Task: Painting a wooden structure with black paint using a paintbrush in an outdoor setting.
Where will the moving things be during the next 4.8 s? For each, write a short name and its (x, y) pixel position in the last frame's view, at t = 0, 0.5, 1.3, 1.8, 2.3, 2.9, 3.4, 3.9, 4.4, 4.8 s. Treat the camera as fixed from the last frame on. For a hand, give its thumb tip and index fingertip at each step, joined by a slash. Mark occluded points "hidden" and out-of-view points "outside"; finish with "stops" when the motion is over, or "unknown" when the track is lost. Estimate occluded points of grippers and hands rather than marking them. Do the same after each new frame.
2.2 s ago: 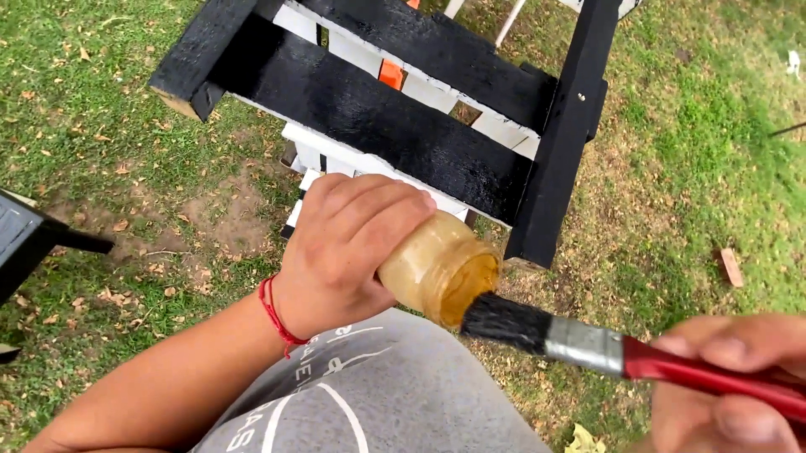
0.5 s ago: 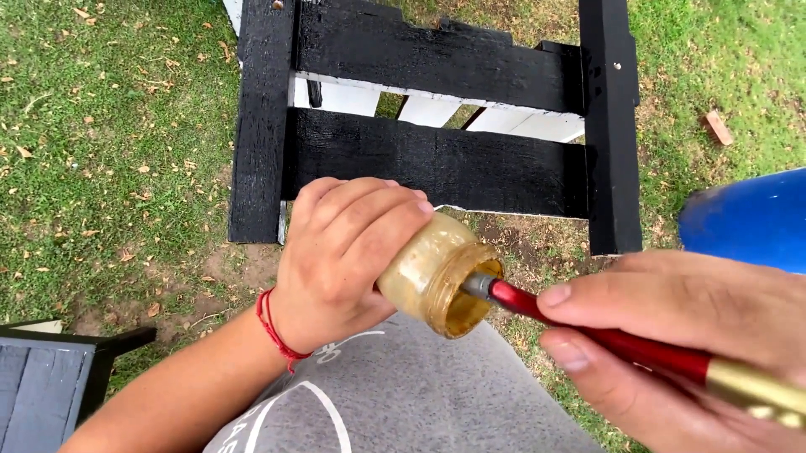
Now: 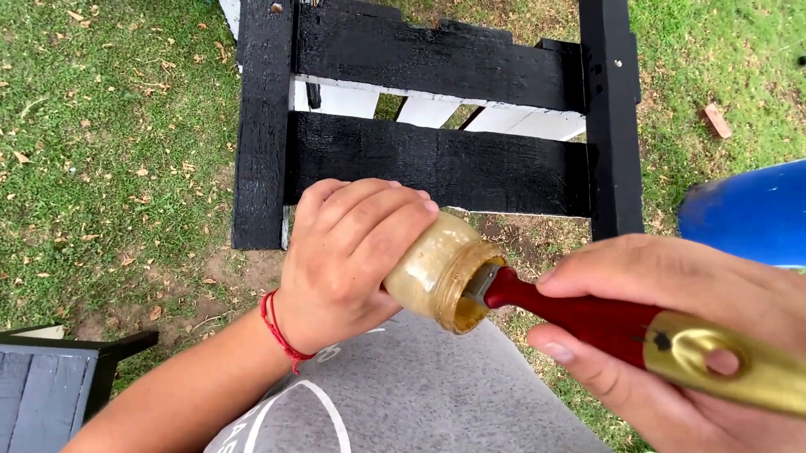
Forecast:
yellowish glass jar: (438, 268) (454, 265) (575, 214) (523, 198) (502, 194) (518, 196) (483, 179) (425, 259) (394, 252) (395, 255)
paintbrush with red and gold handle: hidden (612, 309) hidden hidden (679, 223) (687, 192) (754, 35) outside outside outside
left hand: (412, 243)/(429, 209) (426, 239)/(446, 208) (542, 200)/(552, 178) (491, 182)/(508, 156) (478, 182)/(488, 145) (489, 178)/(504, 150) (495, 209)/(471, 140) (437, 272)/(410, 219) (385, 261)/(377, 232) (366, 255)/(383, 247)

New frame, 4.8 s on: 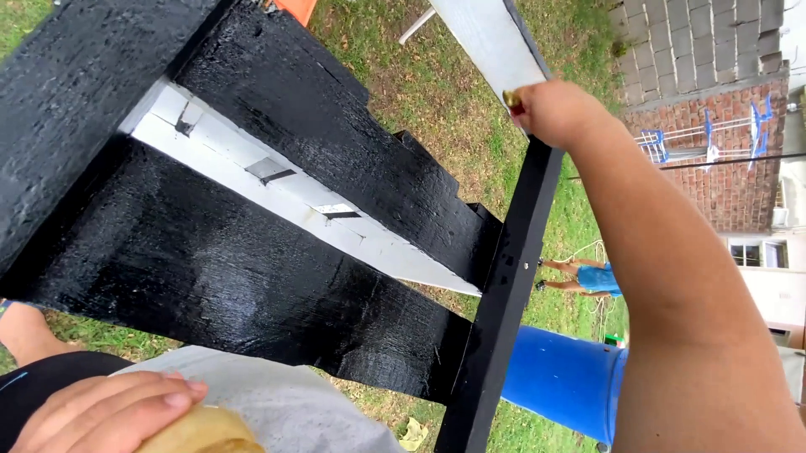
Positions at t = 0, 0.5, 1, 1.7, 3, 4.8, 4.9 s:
yellowish glass jar: (201, 434) (201, 434) (198, 440) (197, 439) (190, 436) (250, 448) (245, 448)
paintbrush with red and gold handle: (516, 106) (511, 103) (520, 82) (537, 93) (506, 120) hidden (568, 154)
left hand: (144, 435)/(191, 401) (152, 451)/(180, 407) (164, 444)/(183, 411) (160, 448)/(181, 412) outside/(169, 406) outside/(246, 392) outside/(238, 391)
right hand: (523, 119)/(527, 123) (516, 113)/(522, 116) (517, 89)/(526, 96) (536, 105)/(542, 112) (510, 131)/(516, 137) unknown

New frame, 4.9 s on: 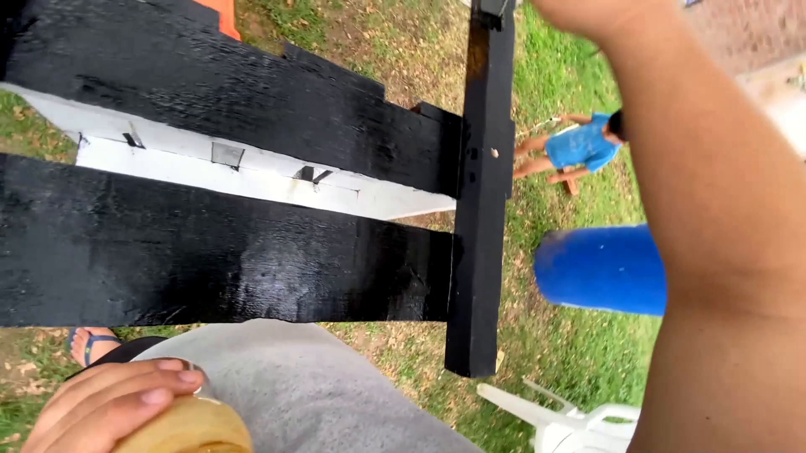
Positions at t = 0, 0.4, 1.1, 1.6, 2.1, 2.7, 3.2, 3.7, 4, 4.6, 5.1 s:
yellowish glass jar: (191, 428) (145, 442) outside outside outside outside (148, 438) (131, 433) (136, 424) (166, 408) (168, 408)
paintbrush with red and gold handle: (497, 8) (439, 44) (432, 57) (426, 20) (427, 59) (439, 18) (447, 22) outside outside outside outside
left hand: (177, 452)/(169, 378) outside/(133, 408) outside/(122, 416) outside/(113, 425) outside/(127, 435) outside/(124, 421) outside/(139, 406) outside/(117, 401) (84, 451)/(128, 397) (136, 425)/(154, 390) (143, 425)/(159, 386)
right hand: (483, 10)/(491, 20) (427, 46)/(457, 49) (422, 69)/(430, 77) (439, 25)/(444, 27) (417, 69)/(424, 78) (441, 26)/(449, 36) (443, 36)/(459, 31) outside outside outside outside

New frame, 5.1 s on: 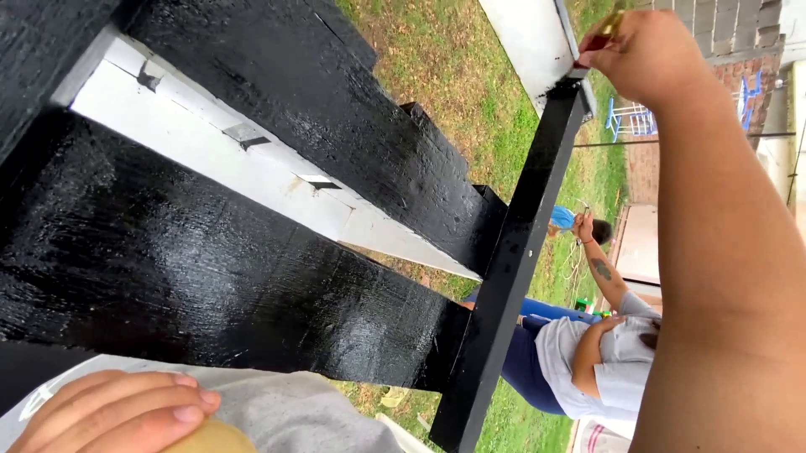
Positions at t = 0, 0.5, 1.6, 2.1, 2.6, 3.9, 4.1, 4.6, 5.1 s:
yellowish glass jar: (208, 439) (208, 449) outside outside outside outside outside outside outside
paintbrush with red and gold handle: (593, 50) (569, 74) (525, 129) (497, 244) (507, 173) (546, 245) (570, 219) (506, 236) (502, 193)
left hand: outside/(200, 409) outside/(197, 413) outside/(200, 418) outside/(197, 450) outside outside outside outside outside
right hand: (580, 58)/(592, 72) (558, 85)/(567, 95) (526, 151)/(536, 154) (482, 247)/(491, 258) (516, 187)/(523, 193) (538, 256)/(533, 268) (556, 230)/(551, 235) (497, 244)/(520, 249) (503, 207)/(519, 207)

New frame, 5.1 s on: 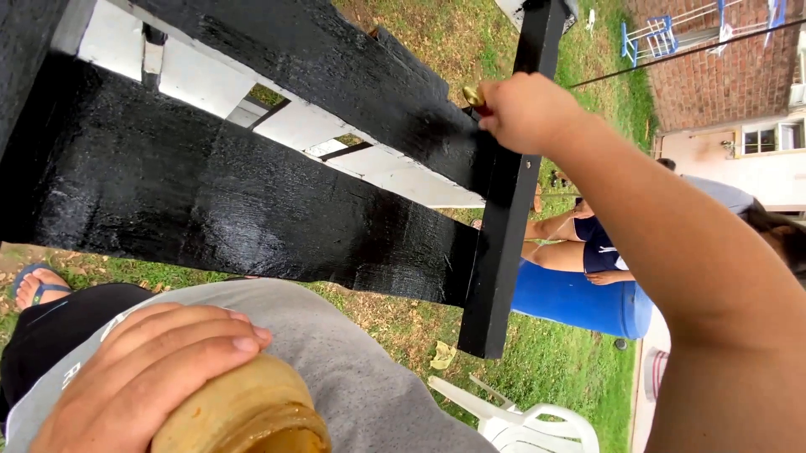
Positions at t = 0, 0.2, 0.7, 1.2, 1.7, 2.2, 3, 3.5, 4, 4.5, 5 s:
yellowish glass jar: (243, 409) (245, 404) (247, 400) (251, 398) (256, 384) (231, 362) (201, 402) outside outside outside outside
paintbrush with red and gold handle: (481, 107) (491, 121) (495, 132) (540, 38) outside outside (499, 42) (486, 115) (469, 208) (469, 208) (490, 195)
left hand: (211, 449)/(252, 344) (210, 447)/(252, 339) (215, 439)/(257, 334) (218, 444)/(259, 334) (228, 404)/(266, 333) (193, 380)/(219, 334) (148, 430)/(206, 356) outside/(188, 393) outside/(168, 407) outside/(183, 408) outside/(247, 394)
right hand: (484, 120)/(500, 117) (481, 135)/(496, 147) (486, 146)/(505, 156) (530, 46)/(535, 42) outside outside (494, 52)/(510, 53) (481, 129)/(495, 126) (461, 223)/(473, 226) (467, 225)/(481, 229) (490, 203)/(496, 200)

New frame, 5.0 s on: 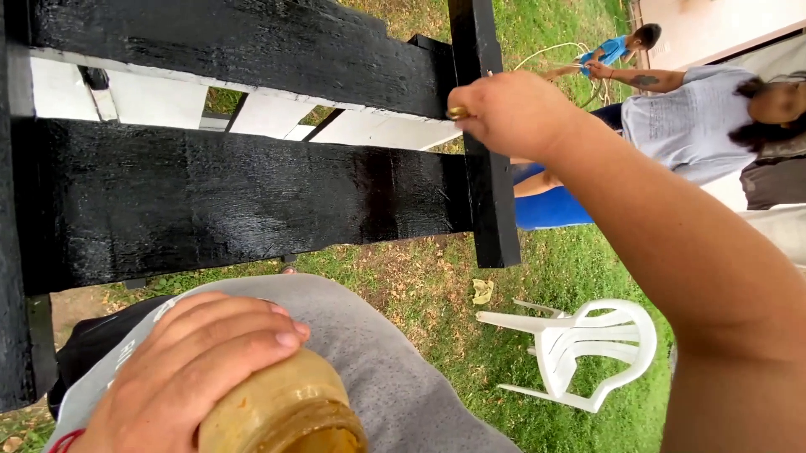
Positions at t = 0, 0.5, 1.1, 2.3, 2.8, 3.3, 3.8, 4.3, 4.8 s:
yellowish glass jar: (280, 405) (296, 404) (312, 412) (333, 394) (331, 400) (328, 401) (326, 404) (325, 405) (324, 413)
paintbrush with red and gold handle: (460, 113) (457, 114) (452, 124) (465, 113) (472, 108) (489, 92) (488, 98) (494, 132) (476, 156)
left hand: (266, 449)/(291, 339) (283, 446)/(302, 336) outside/(318, 338) (329, 444)/(336, 320) outside/(336, 324) outside/(334, 324) outside/(332, 324) (338, 420)/(334, 323) outside/(336, 331)
right hand: (463, 121)/(468, 116) (460, 131)/(476, 129) (450, 140)/(459, 141) (465, 124)/(469, 125) (475, 114)/(485, 120) (485, 104)/(501, 107) (471, 100)/(497, 109) (475, 135)/(495, 148) (476, 154)/(483, 160)

